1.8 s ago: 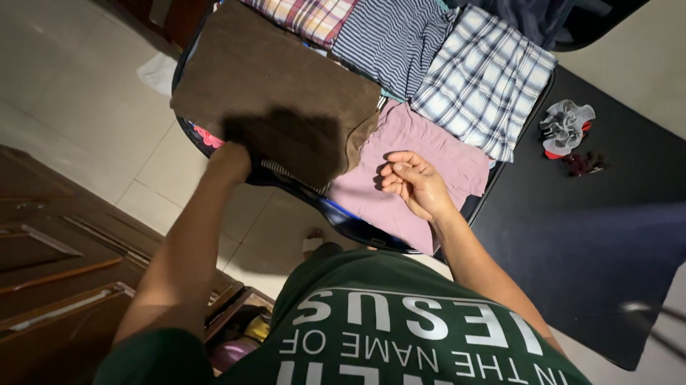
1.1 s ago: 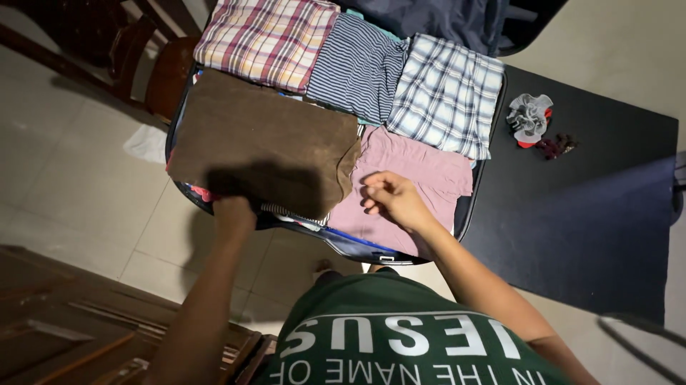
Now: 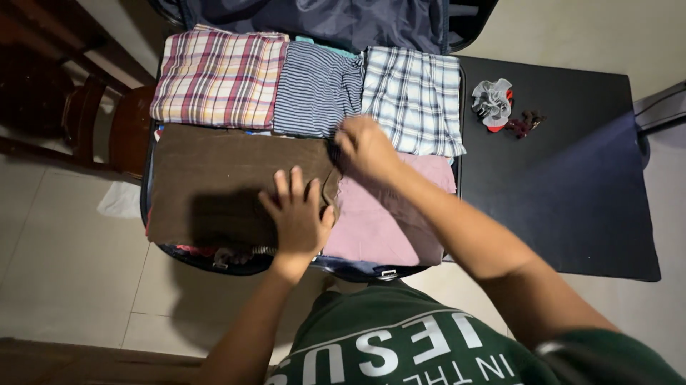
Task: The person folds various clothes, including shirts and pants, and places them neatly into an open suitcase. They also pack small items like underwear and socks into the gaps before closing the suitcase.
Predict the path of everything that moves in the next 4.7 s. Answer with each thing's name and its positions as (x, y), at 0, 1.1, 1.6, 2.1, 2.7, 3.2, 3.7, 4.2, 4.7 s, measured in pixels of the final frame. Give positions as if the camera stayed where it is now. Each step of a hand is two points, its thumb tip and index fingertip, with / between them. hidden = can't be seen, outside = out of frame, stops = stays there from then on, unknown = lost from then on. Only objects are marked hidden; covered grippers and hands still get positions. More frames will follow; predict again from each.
gray ruffled scrunchie: (492, 102) (492, 102) (502, 103) (510, 114) (374, 220) (188, 270) (239, 264) hidden hidden
left hand: (332, 208)/(315, 180) (374, 207)/(360, 171) (386, 228)/(373, 194) (386, 230)/(372, 198) (380, 221)/(373, 201) (190, 261)/(179, 258) (253, 269)/(240, 263) (239, 265)/(236, 268) (266, 267)/(258, 271)
right hand: (339, 139)/(342, 131) (402, 127)/(401, 109) (481, 136)/(486, 121) (529, 108)/(529, 112) (384, 208)/(383, 207) (382, 203)/(378, 203) (375, 206)/(373, 204) stops

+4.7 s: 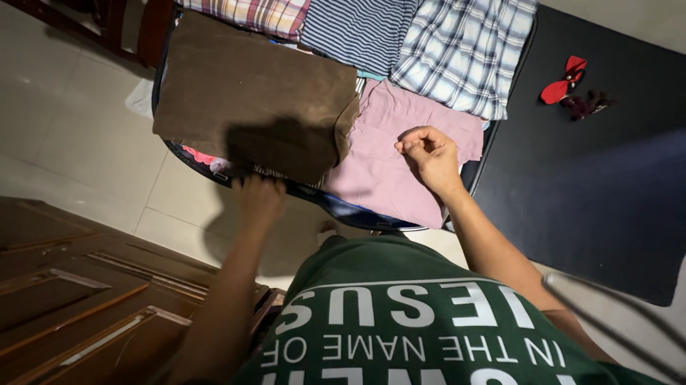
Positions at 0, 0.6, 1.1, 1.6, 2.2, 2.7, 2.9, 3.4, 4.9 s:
maroon hair tie with star: (577, 107) (577, 107) (577, 107) (577, 107) (590, 109) (579, 133) (541, 121) (369, 181) hidden
left hand: (280, 182)/(271, 185) (289, 185)/(271, 184) (292, 188)/(271, 185) (293, 191)/(278, 174) (290, 204)/(267, 194) (317, 200)/(298, 193) (363, 195)/(346, 197) (378, 196)/(372, 173) (287, 187)/(278, 182)
right hand: (407, 142)/(406, 141) (397, 148)/(400, 119) (431, 104)/(448, 75) (425, 73)/(450, 39) (587, 113)/(597, 103) (578, 131)/(581, 127) (550, 120)/(551, 114) (385, 193)/(378, 185) (352, 178)/(351, 173)

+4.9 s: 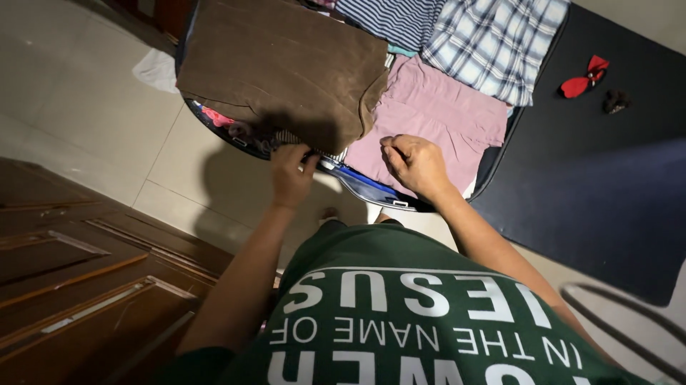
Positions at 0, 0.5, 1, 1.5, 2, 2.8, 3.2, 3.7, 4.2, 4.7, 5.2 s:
dark brown hair tie: (615, 102) (615, 102) (615, 102) (615, 102) (615, 102) (615, 102) (615, 102) (615, 102) (615, 102) (615, 102) (606, 114)
left hand: (316, 157)/(308, 151) (311, 156)/(303, 153) (315, 162)/(310, 159) (310, 162)/(310, 156) (317, 162)/(312, 163) (303, 170)/(307, 159) (305, 173)/(305, 170) (305, 169)/(294, 165) (306, 168)/(292, 167) stops
right hand: (386, 151)/(385, 146) (384, 149)/(384, 146) (381, 150)/(381, 145) (326, 182)/(314, 161) (327, 190)/(328, 176) (320, 191)/(318, 174) (322, 186)/(312, 185) (366, 204)/(359, 185) (549, 139)/(540, 134) (605, 130)/(617, 121) (597, 128)/(607, 117)

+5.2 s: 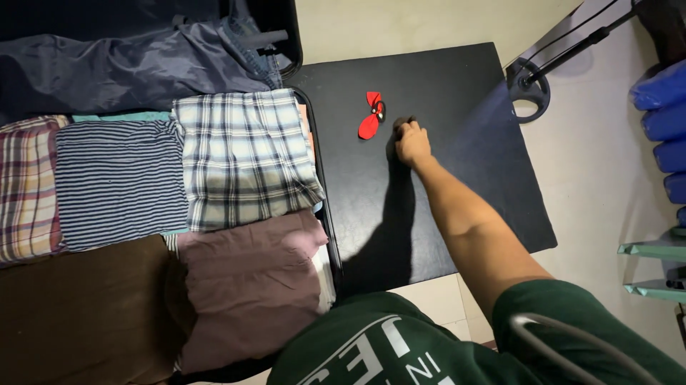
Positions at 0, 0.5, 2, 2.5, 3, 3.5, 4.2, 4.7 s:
dark brown hair tie: (403, 125) (380, 178) hidden hidden hidden hidden hidden hidden
left hand: (174, 357)/(154, 370) (176, 366)/(154, 376) outside outside/(151, 384) outside/(155, 382) outside/(165, 384) outside/(154, 383) outside/(145, 380)
right hand: (400, 144)/(401, 132) (375, 176)/(373, 175) outside outside outside outside (339, 189)/(335, 185) (363, 149)/(368, 130)

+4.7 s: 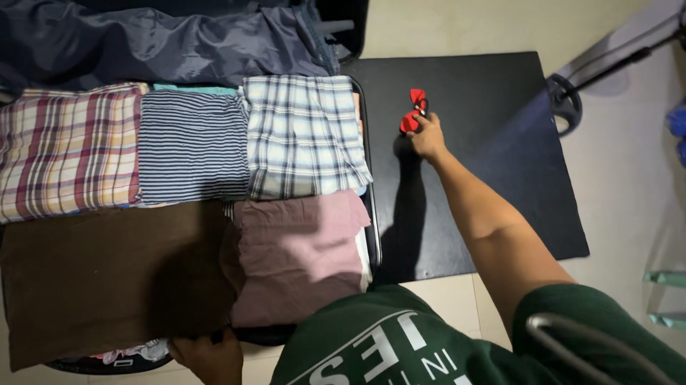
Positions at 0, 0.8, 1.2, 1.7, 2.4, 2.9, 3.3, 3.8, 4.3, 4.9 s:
red bow hair tie: (415, 111) (390, 157) (310, 227) (215, 349) (238, 333) (251, 325) (261, 319) (265, 317) (265, 325) hidden
left hand: (226, 324)/(211, 311) (217, 327)/(206, 315) (188, 342)/(183, 340) (211, 339)/(207, 332) (223, 340)/(217, 333) (268, 348)/(258, 330) (255, 332)/(258, 321) (269, 332)/(261, 318) (270, 342)/(263, 321) (274, 300)/(265, 278)
right hand: (409, 133)/(415, 116) (397, 147)/(397, 145) (309, 226)/(307, 211) (229, 336)/(211, 325) (249, 336)/(240, 323) (262, 350)/(242, 334) (269, 350)/(268, 329) (277, 357)/(283, 332) (301, 352)/(287, 326) (315, 213)/(330, 190)

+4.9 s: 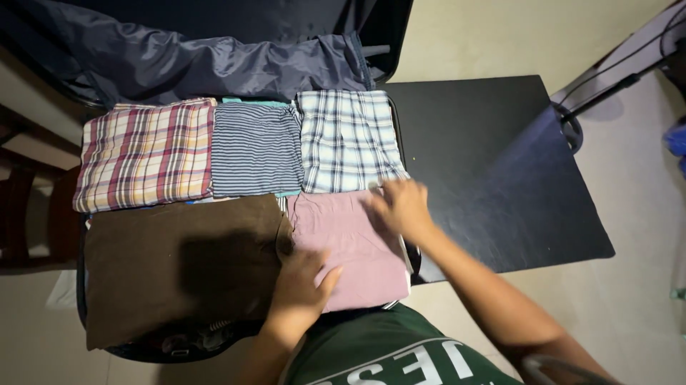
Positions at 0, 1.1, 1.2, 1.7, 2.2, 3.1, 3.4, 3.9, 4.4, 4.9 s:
blue-gray suitcase divider flap: (214, 64) (214, 64) (225, 63) (233, 73) (230, 70) (263, 113) (258, 106) (268, 161) (259, 176) (269, 171)
left hand: (339, 271)/(328, 253) (355, 205)/(336, 170) (354, 206)/(336, 171) (299, 173)/(293, 168) (301, 164)/(298, 160) (170, 146)/(209, 146) (175, 155)/(209, 158) (110, 181)/(181, 159) (52, 210)/(87, 185) (116, 228)/(127, 209)
right hand: (367, 199)/(378, 180) (355, 71)/(378, 45) (355, 60)/(370, 55) (348, 118)/(347, 105) (359, 86)/(355, 84) (396, 212)/(382, 195) (386, 190)/(384, 201) (420, 207)/(414, 188) (400, 231)/(395, 218) (407, 203)/(400, 212)

